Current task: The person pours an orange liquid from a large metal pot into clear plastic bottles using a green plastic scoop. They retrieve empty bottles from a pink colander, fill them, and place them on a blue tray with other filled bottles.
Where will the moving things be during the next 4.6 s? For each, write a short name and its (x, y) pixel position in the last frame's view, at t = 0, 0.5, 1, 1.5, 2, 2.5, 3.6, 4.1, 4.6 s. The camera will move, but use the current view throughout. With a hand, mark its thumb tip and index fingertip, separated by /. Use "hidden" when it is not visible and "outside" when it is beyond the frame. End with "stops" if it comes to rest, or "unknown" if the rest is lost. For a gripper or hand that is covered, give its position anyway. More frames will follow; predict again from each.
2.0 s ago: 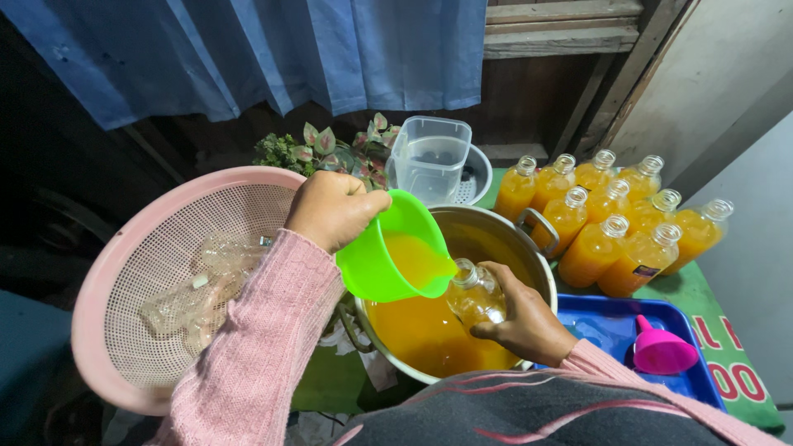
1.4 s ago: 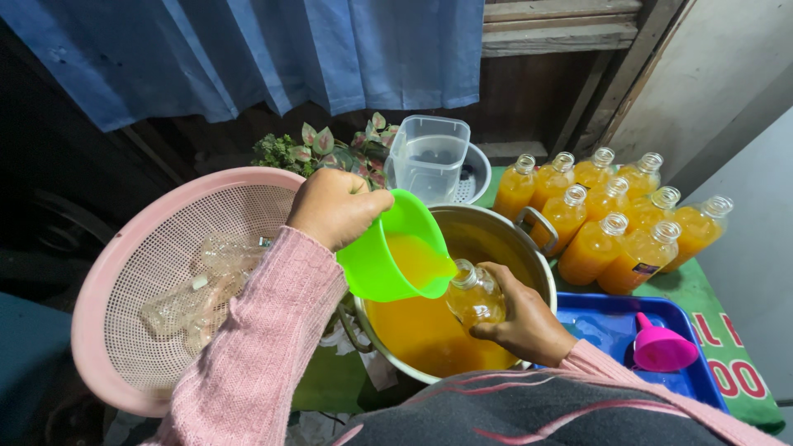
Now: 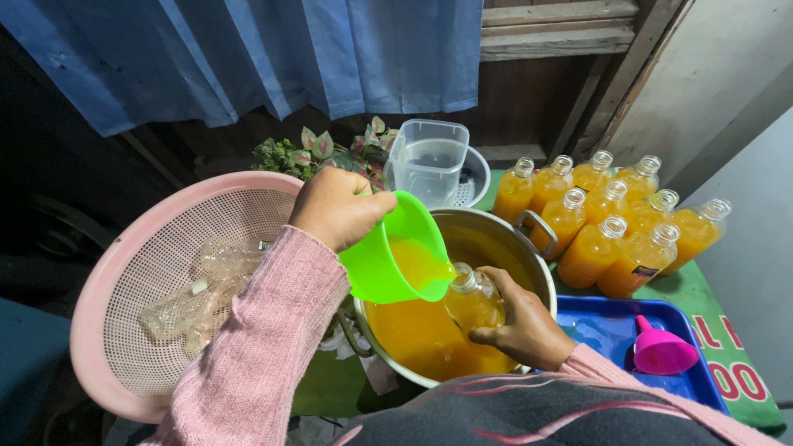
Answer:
left hand: (387, 202)/(364, 223) (389, 201)/(365, 222) (392, 200)/(366, 219) (394, 199)/(373, 218) (396, 199)/(375, 216) (400, 198)/(376, 214) (407, 198)/(385, 211) stops

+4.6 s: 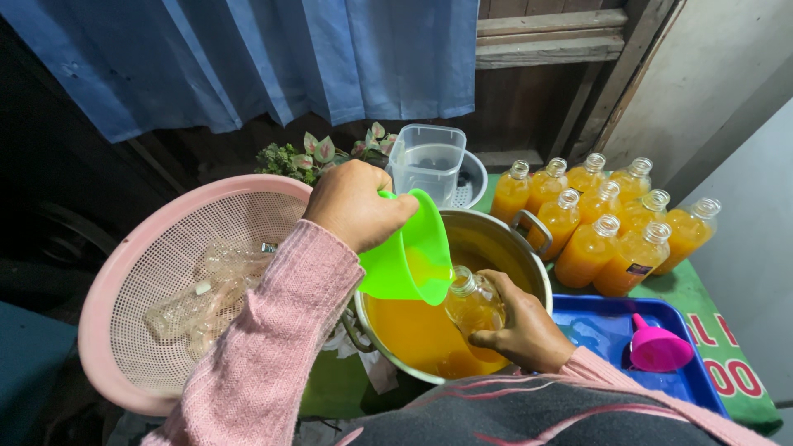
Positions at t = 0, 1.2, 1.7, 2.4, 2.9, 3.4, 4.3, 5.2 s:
green plastic scoop: (406, 251) (413, 253) (419, 253) (433, 256) (442, 251) (426, 219) (463, 250) (433, 269)
clear plastic bottle: (473, 304) (474, 304) (474, 304) (475, 303) (475, 303) (487, 290) (566, 290) (554, 274)
left hand: (410, 202)/(383, 215) (424, 202)/(396, 204) (429, 205)/(404, 208) (447, 206)/(424, 206) (457, 211)/(438, 207) (417, 172)/(393, 186) (444, 212)/(427, 232) (433, 257)/(413, 257)
right hand: (473, 337)/(479, 271) (473, 338)/(480, 274) (473, 338)/(478, 274) (474, 336)/(479, 270) (473, 334)/(478, 270) (481, 317)/(496, 261) (550, 313)/(592, 246) (526, 301)/(557, 253)

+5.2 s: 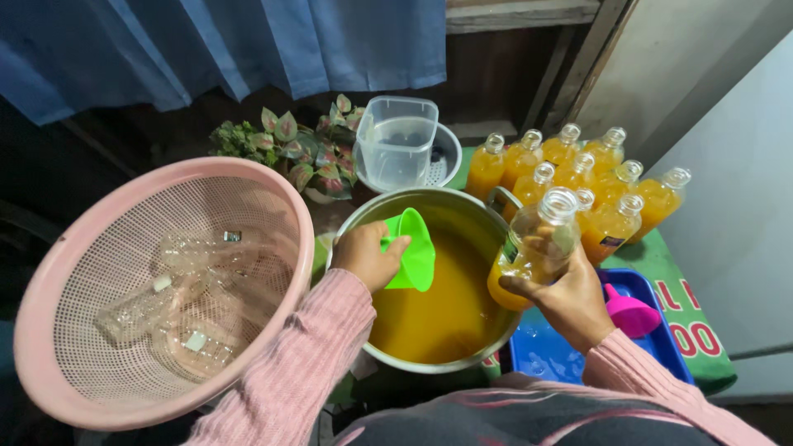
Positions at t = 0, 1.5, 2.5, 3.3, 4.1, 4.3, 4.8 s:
green plastic scoop: (408, 251) (419, 249) (376, 208) (378, 218) stops
clear plastic bottle: (533, 251) (511, 253) (471, 278) stops
left hand: (408, 239)/(386, 239) (392, 233)/(378, 251) (344, 139)/(322, 175) (361, 151)/(334, 179) (364, 150)/(337, 177) (365, 149)/(340, 177) (371, 145)/(346, 170)
right hand: (505, 281)/(536, 230) (490, 286)/(515, 233) (459, 323)/(470, 260) stops

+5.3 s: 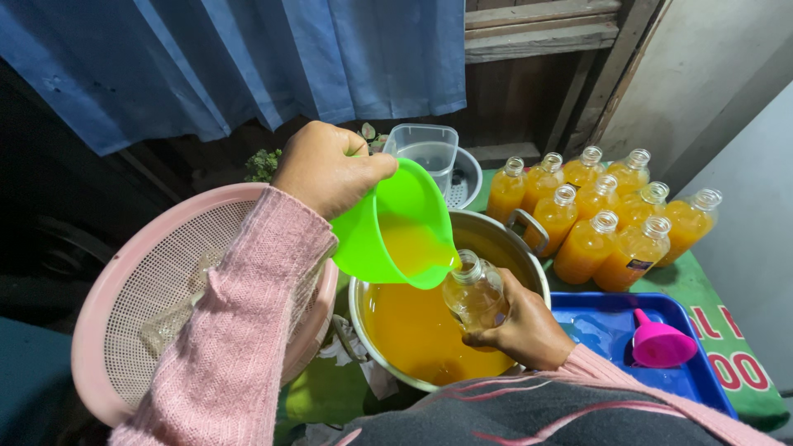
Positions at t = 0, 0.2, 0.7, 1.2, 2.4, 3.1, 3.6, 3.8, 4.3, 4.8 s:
green plastic scoop: (395, 227) (396, 226) (395, 226) (397, 228) (400, 233) (403, 235) (406, 236) (407, 236) (411, 236) (415, 236)
left hand: (385, 167)/(362, 188) (386, 166)/(362, 185) (389, 165)/(365, 183) (393, 167)/(372, 179) (401, 171)/(381, 177) (409, 169)/(385, 171) (416, 171)/(391, 171) (419, 170)/(392, 175) (426, 172)/(396, 176) (434, 172)/(401, 175)

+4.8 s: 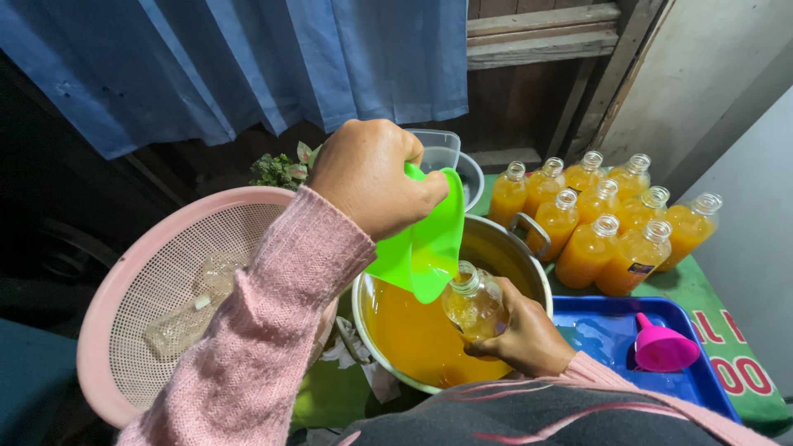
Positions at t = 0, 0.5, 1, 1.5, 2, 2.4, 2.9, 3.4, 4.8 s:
green plastic scoop: (420, 240) (429, 242) (441, 249) (423, 233) (421, 267) (417, 294) (415, 293) (443, 297) (394, 240)
clear plastic bottle: (475, 305) (474, 305) (473, 306) (478, 298) (514, 281) (511, 286) (506, 285) (511, 283) (476, 305)
left hand: (439, 177)/(405, 179) (446, 182)/(418, 183) (465, 202)/(426, 203) (433, 175)/(408, 179) (415, 257)/(396, 262) (425, 319)/(409, 314) (422, 329)/(410, 323) (432, 310)/(416, 317) (374, 183)/(349, 209)
right hand: (470, 350)/(478, 281) (468, 351)/(477, 282) (468, 352)/(475, 282) (470, 341)/(477, 283) (494, 317)/(515, 266) (490, 321)/(507, 268) (487, 319)/(503, 268) (491, 319)/(507, 266) (471, 346)/(478, 289)

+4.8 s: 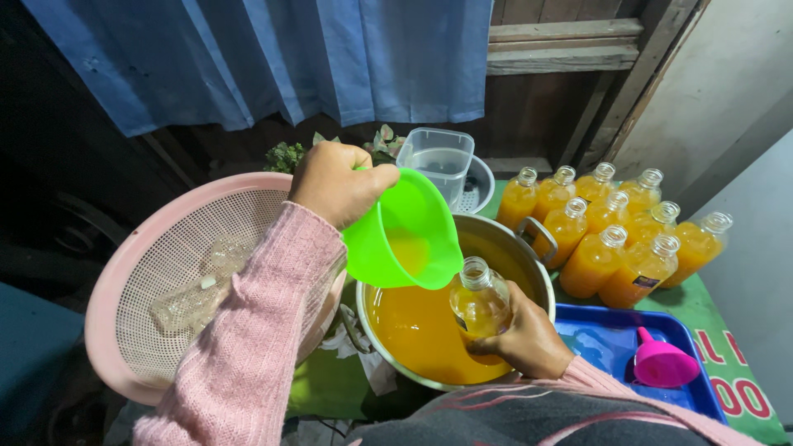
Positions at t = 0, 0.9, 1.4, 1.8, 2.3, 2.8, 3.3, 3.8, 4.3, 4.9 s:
green plastic scoop: (404, 233) (412, 233) (413, 233) (415, 233) (416, 232) (416, 232) (418, 232) (420, 233) (424, 236) (433, 235)
left hand: (389, 175)/(362, 198) (410, 175)/(385, 193) (416, 175)/(392, 190) (421, 176)/(400, 181) (426, 174)/(411, 176) (428, 174)/(412, 170) (429, 173)/(406, 174) (433, 173)/(408, 173) (441, 175)/(416, 179) (451, 176)/(420, 177)

